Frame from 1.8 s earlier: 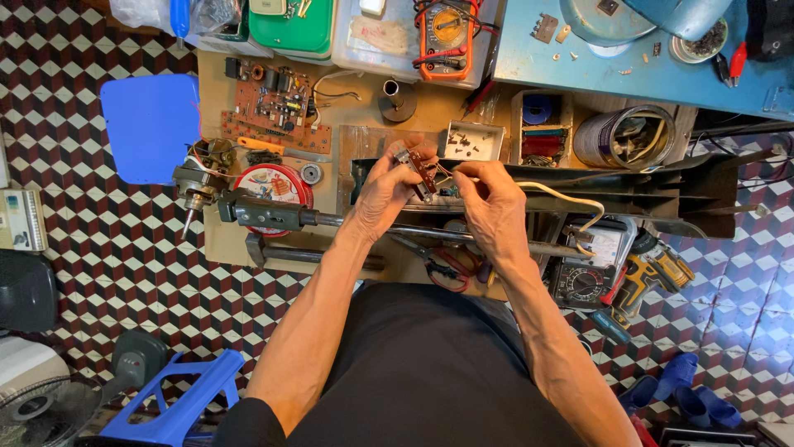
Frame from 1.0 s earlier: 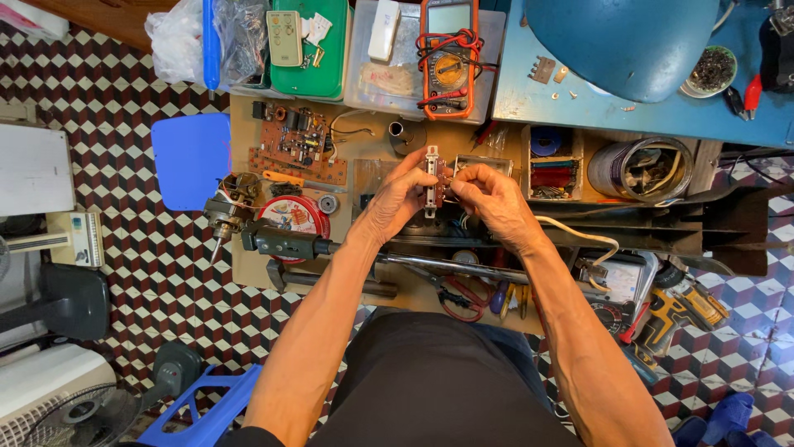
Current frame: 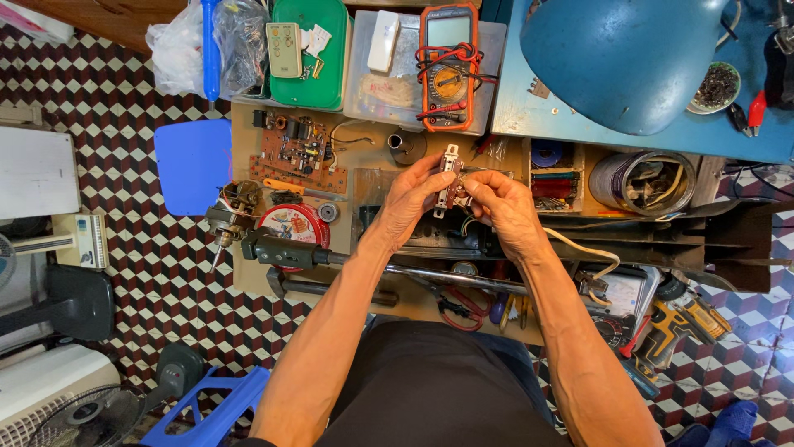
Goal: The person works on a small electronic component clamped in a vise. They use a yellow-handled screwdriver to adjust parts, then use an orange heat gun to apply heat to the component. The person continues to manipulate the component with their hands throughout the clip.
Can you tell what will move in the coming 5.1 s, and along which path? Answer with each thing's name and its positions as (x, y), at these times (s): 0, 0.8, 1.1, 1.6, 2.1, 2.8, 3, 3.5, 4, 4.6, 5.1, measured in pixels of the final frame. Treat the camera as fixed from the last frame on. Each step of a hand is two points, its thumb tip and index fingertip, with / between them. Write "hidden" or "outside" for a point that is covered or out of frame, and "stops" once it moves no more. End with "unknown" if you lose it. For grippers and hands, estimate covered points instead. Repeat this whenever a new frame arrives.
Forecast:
push-button switch assembly: (449, 181) (451, 181) (450, 181) (446, 180) (448, 180) (448, 178) (448, 179) (446, 178) (443, 179) (465, 171) (470, 169)
left hand: (447, 174)/(450, 153) (448, 175)/(454, 155) (448, 177)/(448, 153) (447, 178)/(441, 152) (443, 173)/(449, 154) (447, 174)/(442, 150) (447, 175)/(442, 151) (446, 176)/(439, 148) (441, 177)/(434, 150) (463, 171)/(463, 141) (469, 166)/(469, 140)
right hand: (469, 183)/(465, 186) (471, 184)/(468, 188) (470, 184)/(467, 188) (469, 182)/(465, 189) (473, 189)/(470, 184) (469, 190)/(467, 195) (472, 191)/(466, 196) (469, 191)/(466, 195) (467, 194)/(465, 196) (483, 181)/(481, 180) (491, 177)/(486, 177)

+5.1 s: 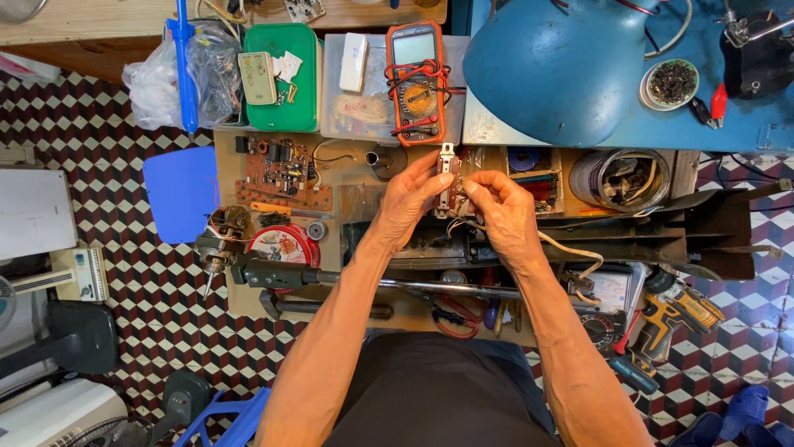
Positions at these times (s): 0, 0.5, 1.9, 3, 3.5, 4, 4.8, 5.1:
push-button switch assembly: (448, 180) (448, 179) (423, 192) (395, 243) (399, 235) (415, 227) (402, 221) (408, 211)
cream cable with thin wire ends: (555, 243) (555, 245) (550, 246) (531, 259) (527, 257) (533, 254) stops
left hand: (445, 178)/(445, 151) (450, 182)/(440, 147) (423, 194)/(418, 161) (386, 242)/(389, 222) (388, 231)/(390, 214) (402, 219)/(411, 200) (399, 217)/(382, 196) (406, 213)/(384, 187)
right hand: (468, 186)/(465, 187) (469, 187)/(467, 186) (477, 191)/(475, 178) (431, 225)/(430, 213) (428, 227)/(426, 222) (438, 220)/(438, 214) (446, 215)/(446, 209) (450, 217)/(449, 210)

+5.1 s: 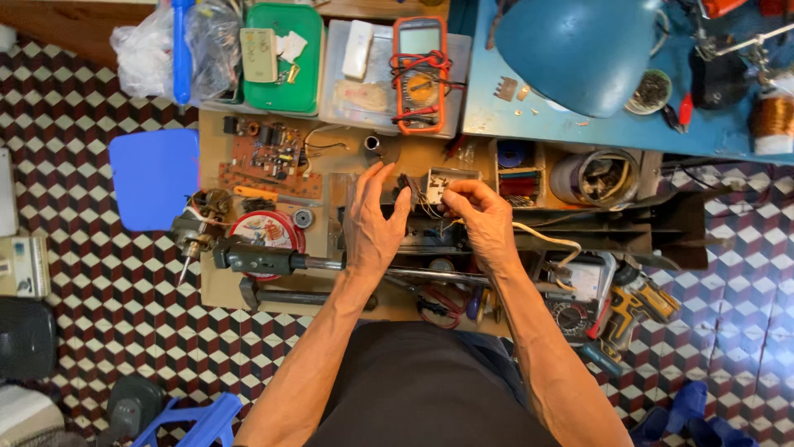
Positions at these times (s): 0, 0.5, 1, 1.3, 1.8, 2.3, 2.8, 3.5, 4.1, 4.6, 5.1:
push-button switch assembly: (408, 190) hidden hidden hidden hidden hidden (424, 175) stops
cream cable with thin wire ends: (531, 231) (534, 232) (521, 219) (518, 225) (526, 222) (531, 217) (534, 222) (537, 206) (533, 192) (542, 208) (545, 212)
black analog multimeter: (576, 299) (576, 299) (576, 299) (576, 299) (576, 299) (576, 299) (576, 299) (580, 283) (590, 283) (581, 298) (580, 296)
left hand: (408, 189)/(388, 163) (441, 178)/(441, 180) (441, 173)/(448, 174) (440, 181)/(439, 176) (446, 188)/(443, 178) (459, 204)/(458, 197) (466, 209)/(467, 203) (479, 219)/(479, 213) (473, 208)/(474, 202) (477, 217)/(477, 210) (473, 213)/(473, 209)
right hand: (449, 195)/(447, 189) (490, 238)/(497, 219) (496, 322)/(510, 309) (466, 305)/(482, 299) (474, 308)/(482, 300) (561, 326)/(559, 329) (539, 318)/(546, 312) (542, 304)/(620, 299) (567, 303)/(629, 294) (542, 310)/(614, 305) (554, 292)/(597, 286)

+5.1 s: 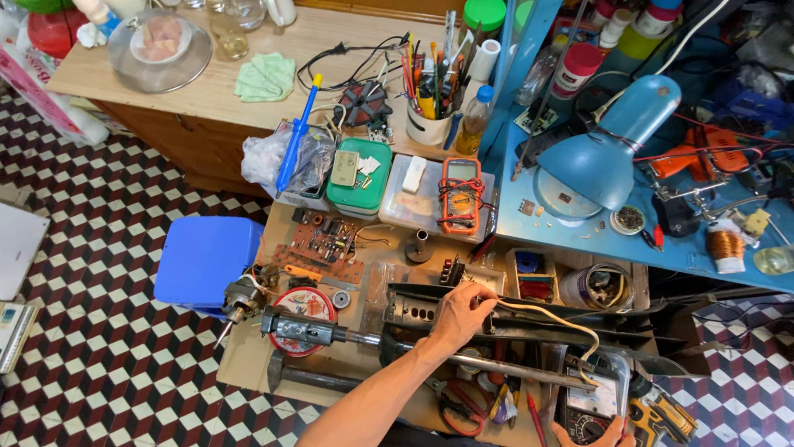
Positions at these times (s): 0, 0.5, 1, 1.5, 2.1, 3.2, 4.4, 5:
yellow utility knife: (427, 107) (427, 107) (427, 107) (433, 122) (427, 99) (506, 328) (509, 357) (515, 361)
cream cable with thin wire ends: (548, 314) (549, 321) (543, 332) stops
left hand: (493, 302)/(492, 300) (490, 298)/(487, 291) (420, 120)/(406, 101) (435, 120)/(416, 106) (424, 97)/(416, 82) (493, 303)/(512, 313) (506, 352)/(517, 362) (516, 355)/(522, 383)
right hand: (563, 409)/(603, 406) (526, 363)/(541, 353) (487, 372)/(497, 361) (472, 346)/(484, 332) (459, 344)/(462, 335) (520, 331)/(501, 336) (512, 369)/(521, 365) (523, 376)/(521, 389)

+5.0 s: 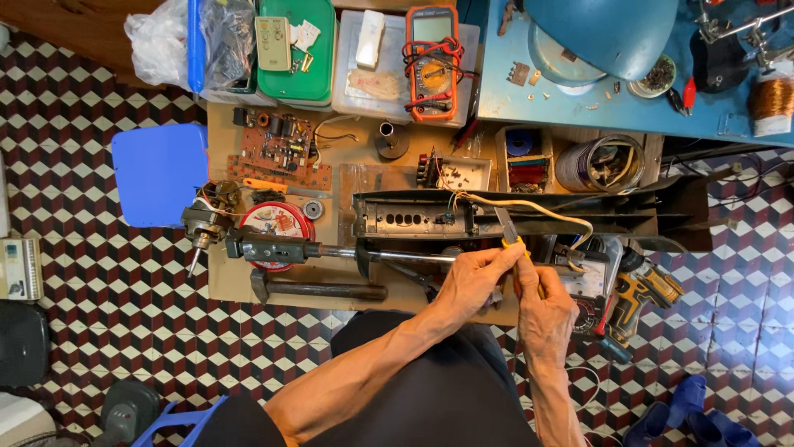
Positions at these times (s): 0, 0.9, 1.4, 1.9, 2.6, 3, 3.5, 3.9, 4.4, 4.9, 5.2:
yellow utility knife: (516, 250) (547, 226) (531, 235) (524, 244) (531, 240) (525, 240) (520, 236) (518, 235) (524, 229) stops
cream cable with thin wire ends: (537, 207) (527, 202) (565, 218) (552, 213) (552, 213) (552, 215) (552, 216) (556, 219) (563, 224) stops
left hand: (517, 247)/(522, 272) (467, 166)/(466, 167) (497, 182)/(495, 175) (500, 187)/(499, 181) (495, 187)/(496, 180) (495, 182)/(494, 178) (493, 178)/(492, 177) (493, 176)/(494, 174) (488, 173)/(491, 173) stops
right hand: (524, 262)/(520, 272) (544, 218)/(542, 211) (526, 197)/(519, 176) (515, 201)/(504, 181) (525, 195)/(507, 180) (519, 193)/(508, 173) (512, 191)/(497, 172) (510, 188)/(495, 170) (517, 182)/(493, 168) (507, 185)/(493, 166) (504, 184)/(492, 167)

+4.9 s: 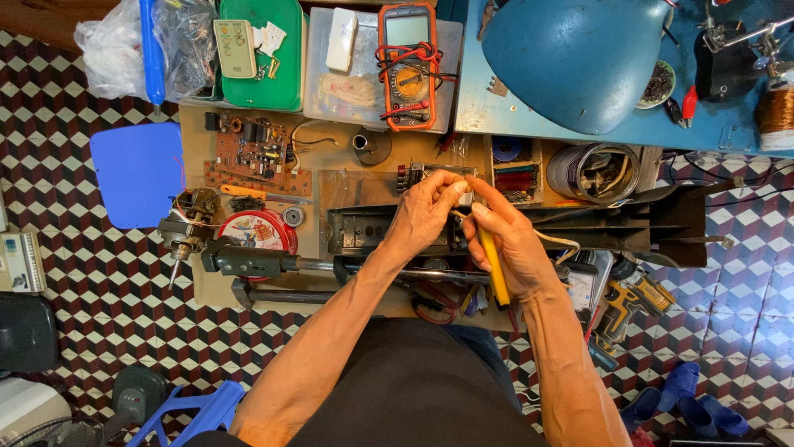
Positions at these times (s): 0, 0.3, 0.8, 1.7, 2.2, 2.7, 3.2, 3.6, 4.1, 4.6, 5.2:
yellow utility knife: (491, 255) (495, 254) (504, 246) (501, 241) (495, 243) (492, 244) (501, 242) (505, 239) (495, 248) (508, 224) (515, 228)
cream cable with thin wire ends: (546, 237) (550, 239) (559, 241) (566, 241) (557, 238) (554, 237) (555, 236) (557, 239) (554, 238) (560, 240) (563, 242)
left hand: (462, 185)/(462, 186) (461, 185)/(463, 186) (461, 186)/(465, 188) (457, 180)/(459, 197) (457, 180)/(459, 189) (457, 180)/(458, 185) (461, 191)/(461, 192) (468, 201)/(462, 201) (470, 206)/(460, 203) (470, 206)/(469, 199) (468, 212)/(462, 207)
right hand: (479, 208)/(468, 180) (476, 206)/(468, 181) (494, 197)/(470, 181) (483, 198)/(466, 178) (479, 198)/(465, 176) (482, 196)/(463, 174) (484, 189)/(477, 186) (482, 196)/(479, 201) (487, 199)/(485, 204) (483, 209)/(491, 196) (479, 208)/(482, 215)

